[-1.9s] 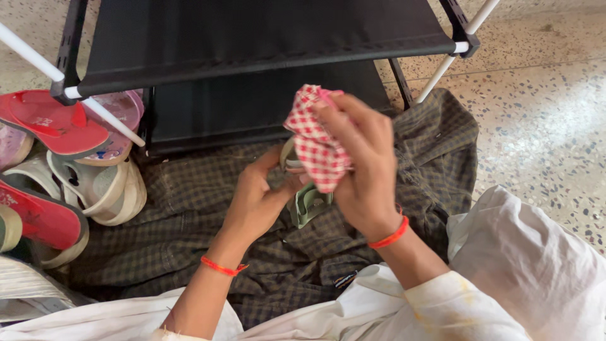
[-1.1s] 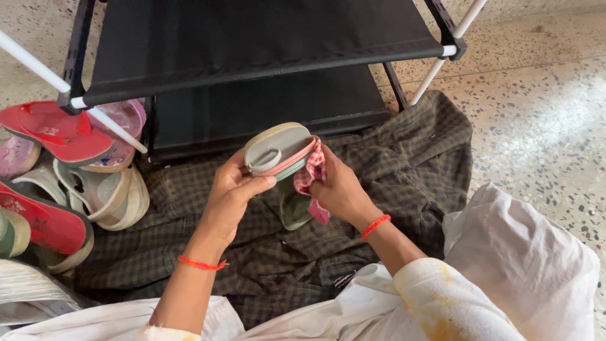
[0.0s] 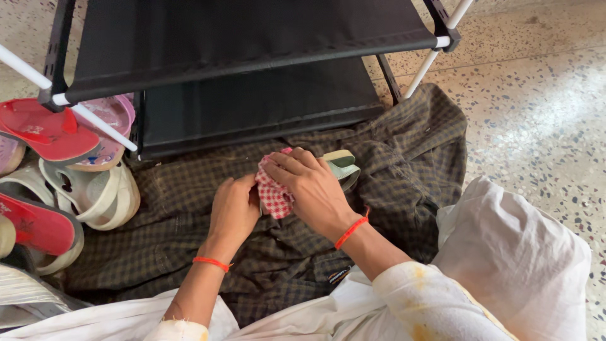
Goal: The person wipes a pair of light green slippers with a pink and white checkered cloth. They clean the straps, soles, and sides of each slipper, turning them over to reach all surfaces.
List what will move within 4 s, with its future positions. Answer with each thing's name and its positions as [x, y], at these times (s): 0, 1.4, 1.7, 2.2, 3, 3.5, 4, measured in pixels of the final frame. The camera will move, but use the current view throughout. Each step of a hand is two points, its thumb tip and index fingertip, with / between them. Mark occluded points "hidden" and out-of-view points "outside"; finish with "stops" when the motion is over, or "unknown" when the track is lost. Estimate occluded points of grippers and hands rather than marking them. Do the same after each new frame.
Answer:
pink and white checkered cloth: [274, 188] [315, 169] [280, 182] [295, 168] [313, 150] [278, 166] [293, 168]
light green slipper: [317, 172] [292, 181] [316, 174] [313, 176] [295, 180] [314, 175] [296, 177]
left hand: [255, 191]/[261, 181] [286, 219]/[263, 163] [280, 219]/[265, 163] [284, 216]/[266, 166] [269, 191]/[261, 170] [270, 195]/[262, 178] [272, 193]/[258, 175]
right hand: [288, 191]/[268, 165] [331, 178]/[319, 158] [296, 192]/[279, 168] [305, 184]/[293, 150] [334, 159]/[318, 131] [300, 175]/[282, 141] [309, 186]/[297, 153]

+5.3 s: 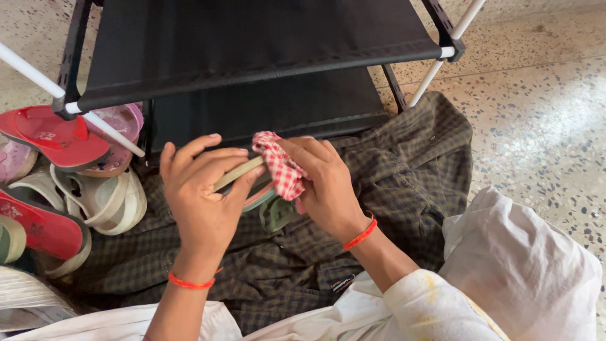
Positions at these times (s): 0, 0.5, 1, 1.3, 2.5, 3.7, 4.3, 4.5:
pink and white checkered cloth: [280, 168] [270, 163] [300, 196] [272, 168] [304, 159] [306, 151] [308, 185] [308, 155]
light green slipper: [259, 192] [263, 194] [268, 190] [269, 207] [274, 187] stops
left hand: [258, 171]/[248, 167] [275, 166]/[258, 154] [261, 167]/[250, 154] [259, 163]/[259, 148] [258, 165]/[264, 147] stops
right hand: [299, 179]/[276, 140] [294, 182]/[266, 136] [307, 200]/[297, 178] [303, 182]/[278, 136] [311, 178]/[303, 153] [326, 164]/[310, 117] [314, 188]/[297, 173] [322, 171]/[300, 139]

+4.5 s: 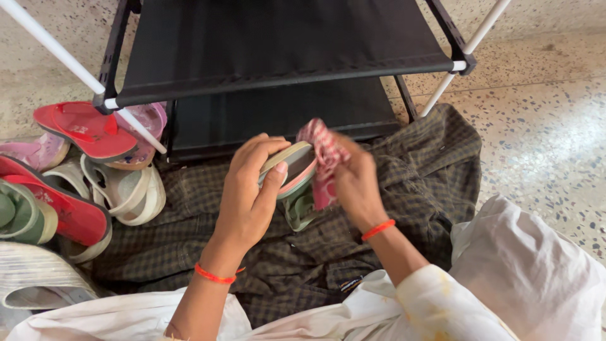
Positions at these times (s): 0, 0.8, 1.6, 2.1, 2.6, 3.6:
pink and white checkered cloth: [324, 156] [294, 168] [317, 155] [305, 160] [321, 154] [326, 143]
light green slipper: [297, 183] [297, 208] [297, 191] [296, 196] [296, 184] [306, 174]
left hand: [282, 164]/[287, 146] [286, 171]/[289, 159] [294, 169]/[296, 149] [293, 171]/[293, 147] [288, 166]/[288, 145] [294, 170]/[297, 151]
right hand: [336, 172]/[318, 141] [330, 180]/[303, 139] [337, 165]/[313, 125] [330, 167]/[302, 128] [338, 157]/[318, 124] [339, 150]/[325, 121]

